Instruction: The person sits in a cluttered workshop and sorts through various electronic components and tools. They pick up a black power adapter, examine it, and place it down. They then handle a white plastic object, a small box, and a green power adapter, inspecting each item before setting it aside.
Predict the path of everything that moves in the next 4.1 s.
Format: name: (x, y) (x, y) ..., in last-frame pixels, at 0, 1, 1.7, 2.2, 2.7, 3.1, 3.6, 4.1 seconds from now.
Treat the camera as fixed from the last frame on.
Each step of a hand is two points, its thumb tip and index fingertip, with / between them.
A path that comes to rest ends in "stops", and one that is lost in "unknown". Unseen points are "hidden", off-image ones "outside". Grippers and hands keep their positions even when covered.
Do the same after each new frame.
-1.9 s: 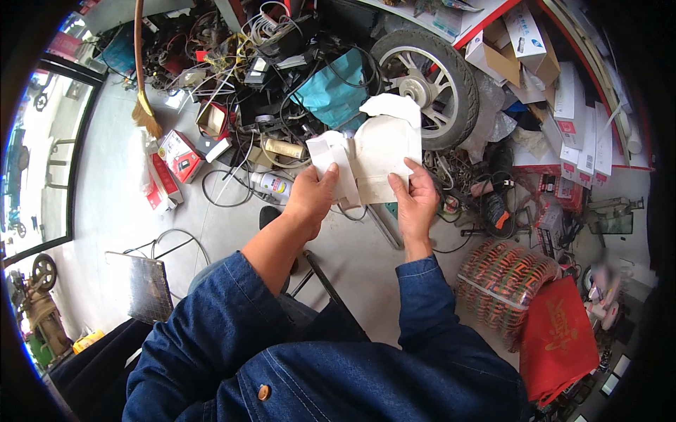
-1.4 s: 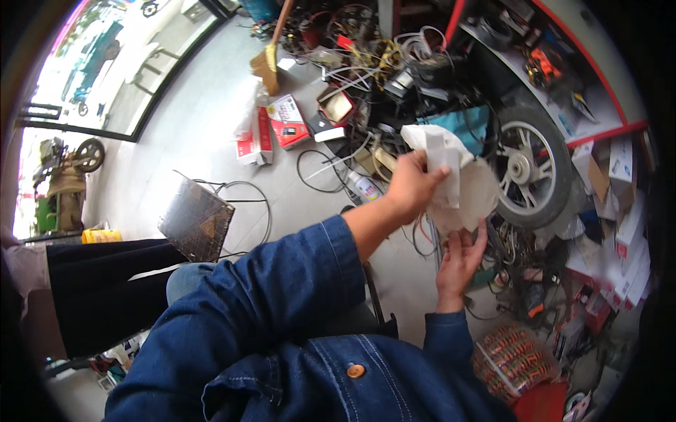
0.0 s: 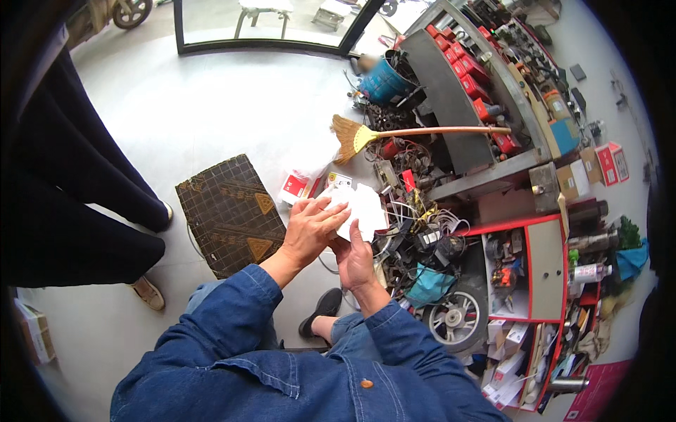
white cardboard packaging scraps: (354, 208) (397, 225) (408, 212) (397, 214) (374, 211) (341, 225) (328, 226) (328, 226)
translucent plastic bag: (315, 160) (314, 156) (366, 165) (362, 211) (327, 213) (301, 194) (333, 201) (326, 208)
left hand: (337, 227)/(349, 210) (297, 195)/(298, 190) (334, 175)/(331, 176) (319, 214)/(310, 195) (310, 186)/(318, 191) (325, 192)/(316, 202) (343, 243)/(349, 235) (343, 262)/(356, 253)
right hand: (356, 224)/(343, 209) (400, 239)/(394, 235) (410, 220)/(399, 216) (389, 216)/(386, 208) (374, 218)/(371, 211) (339, 233)/(336, 233) (332, 237)/(329, 229) (321, 238)/(322, 228)

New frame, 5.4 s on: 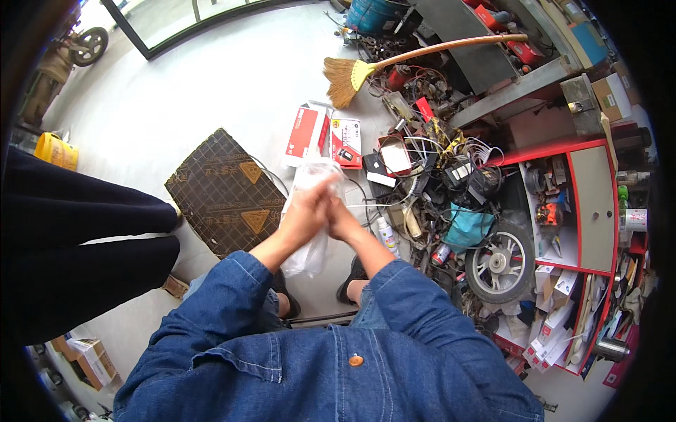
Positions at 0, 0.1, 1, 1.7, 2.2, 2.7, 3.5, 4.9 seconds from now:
white cardboard packaging scraps: (308, 227) (319, 226) (319, 139) (405, 181) hidden hidden hidden hidden
translucent plastic bag: (309, 216) (320, 216) (311, 135) (298, 123) stops
ribbed metal shaft: hidden hidden hidden (426, 338) (426, 338) (433, 343) hidden (486, 352)
large metal bolt: hidden hidden hidden (404, 379) (404, 379) (404, 379) (404, 379) (458, 339)
left hand: (329, 198)/(338, 177) (307, 177)/(306, 161) (313, 120)/(317, 115) (501, 227)/(487, 200) (455, 305)/(459, 280) (453, 312)/(452, 293) (449, 302)/(446, 287) (453, 298)/(449, 285)
right hand: (313, 213)/(308, 193) (320, 211)/(321, 200) (314, 231)/(323, 211) (544, 291)/(552, 283) (380, 366)/(382, 367) (403, 328)/(400, 341) (385, 385)/(390, 383) (447, 341)/(441, 331)

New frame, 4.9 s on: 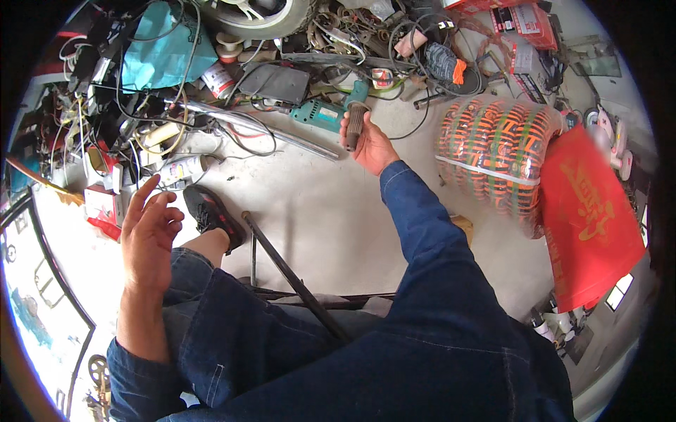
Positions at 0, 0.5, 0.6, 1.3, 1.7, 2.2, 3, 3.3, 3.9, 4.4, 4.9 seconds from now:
ribbed metal shaft: (355, 127) (302, 149) (294, 152) (304, 33) hidden hidden hidden hidden hidden hidden hidden
large metal bolt: (357, 110) (337, 131) (332, 137) hidden hidden hidden hidden hidden hidden hidden hidden
teal electric drill: (322, 114) (322, 114) (322, 114) (322, 114) (323, 112) (334, 133) (394, 22) (362, 23) (363, 17) stops
small red and white box: (382, 79) (382, 79) (382, 79) (382, 79) (382, 79) (382, 79) (382, 79) (382, 79) (382, 79) (360, 105) (187, 195)
left hand: (161, 198)/(160, 178) (164, 196)/(166, 176) (165, 197)/(167, 177) (166, 198)/(170, 178) (162, 197)/(164, 177) (157, 199)/(160, 181) (164, 196)/(166, 178) (165, 194)/(169, 177) (169, 203)/(169, 188) (169, 211)/(164, 199) (182, 201)/(183, 174)
right hand: (372, 114)/(347, 116) (346, 146)/(326, 134) (342, 154)/(323, 137) (313, 43)/(316, 33) (334, 132)/(333, 108) (334, 152)/(339, 129) (393, 44)/(401, 11) (375, 29)/(372, 15) (363, 101)/(376, 83) (350, 116)/(363, 101) (199, 233)/(177, 177)

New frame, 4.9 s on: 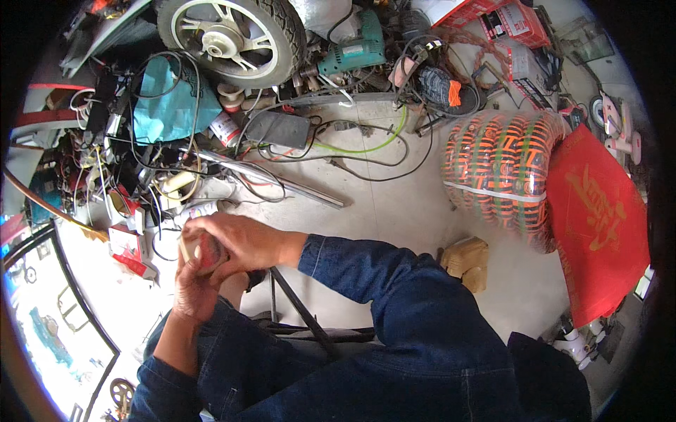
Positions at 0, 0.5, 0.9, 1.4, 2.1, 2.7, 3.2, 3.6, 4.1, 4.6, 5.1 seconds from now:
small red and white box: (201, 251) (197, 253) (185, 254) (177, 249) hidden hidden hidden outside outside outside outside
gray work glove with orange cuff: (439, 88) (441, 85) (443, 88) (345, 44) (335, 57) stops
left hand: (198, 251)/(199, 225) (198, 251)/(191, 235) (187, 250)/(181, 237) (194, 230)/(193, 219) (204, 221)/(238, 192) (272, 250)/(277, 216) (274, 251)/(280, 219) (275, 267)/(282, 231) (283, 304)/(295, 263) (294, 309)/(288, 282) (292, 326)/(279, 303)
right hand: (216, 278)/(193, 229) (435, 92)/(466, 88) (443, 96)/(453, 100) (313, 102)/(320, 80) unknown

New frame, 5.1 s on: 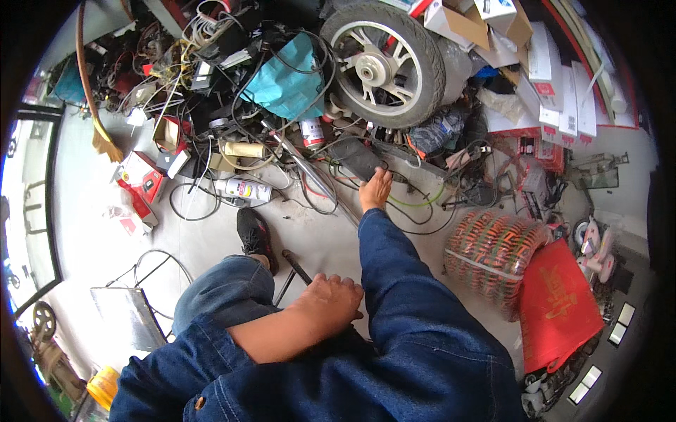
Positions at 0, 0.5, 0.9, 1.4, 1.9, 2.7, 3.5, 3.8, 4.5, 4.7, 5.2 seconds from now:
black and green power adapter: (357, 158) (373, 175) (393, 256) (406, 192) (350, 177) (349, 161) (349, 171) (372, 201) (331, 179) (315, 163) (343, 162)
left hand: (356, 315)/(349, 294) (335, 280)/(323, 265) (358, 274)/(374, 202) (341, 191)/(320, 136) (296, 152)/(264, 126) (330, 190)/(322, 145) (340, 196)/(319, 151) (363, 211)/(334, 166) (312, 162)/(286, 149) (286, 146)/(257, 139) (302, 151)/(291, 144)
right hand: (362, 183)/(378, 169) (378, 198)/(399, 176) (419, 260)/(418, 225) (488, 168)/(469, 149) (417, 176)/(402, 160) (430, 210)/(420, 211) (467, 188)/(460, 193) (413, 225)/(414, 227) (453, 220)/(467, 221) (459, 234)/(472, 239) (396, 164)/(401, 141)

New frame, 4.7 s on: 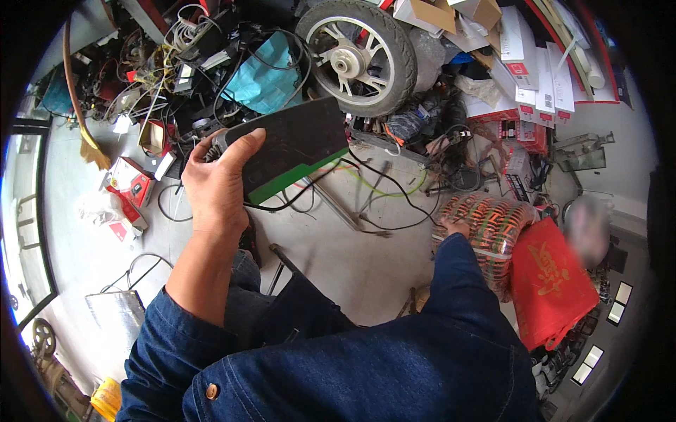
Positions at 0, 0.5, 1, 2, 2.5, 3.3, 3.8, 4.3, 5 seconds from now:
black and green power adapter: (287, 148) (312, 144) (316, 126) (311, 148) (360, 175) (246, 106) (338, 200) (319, 148) (355, 190)
left hand: (259, 133)/(234, 131) (273, 137)/(265, 133) (282, 140)/(288, 136) (307, 162)/(288, 137) (300, 168)/(311, 154) (262, 130)/(220, 109) (326, 214)/(326, 171) (281, 143)/(275, 142) (314, 167)/(320, 161)
right hand: (443, 218)/(457, 223) (370, 149)/(373, 126) (328, 156)/(313, 144) (375, 224)/(386, 209) (349, 160)/(337, 167) (337, 247)/(334, 247) (396, 150)/(388, 140) (323, 197)/(323, 180) (349, 120)/(342, 123)

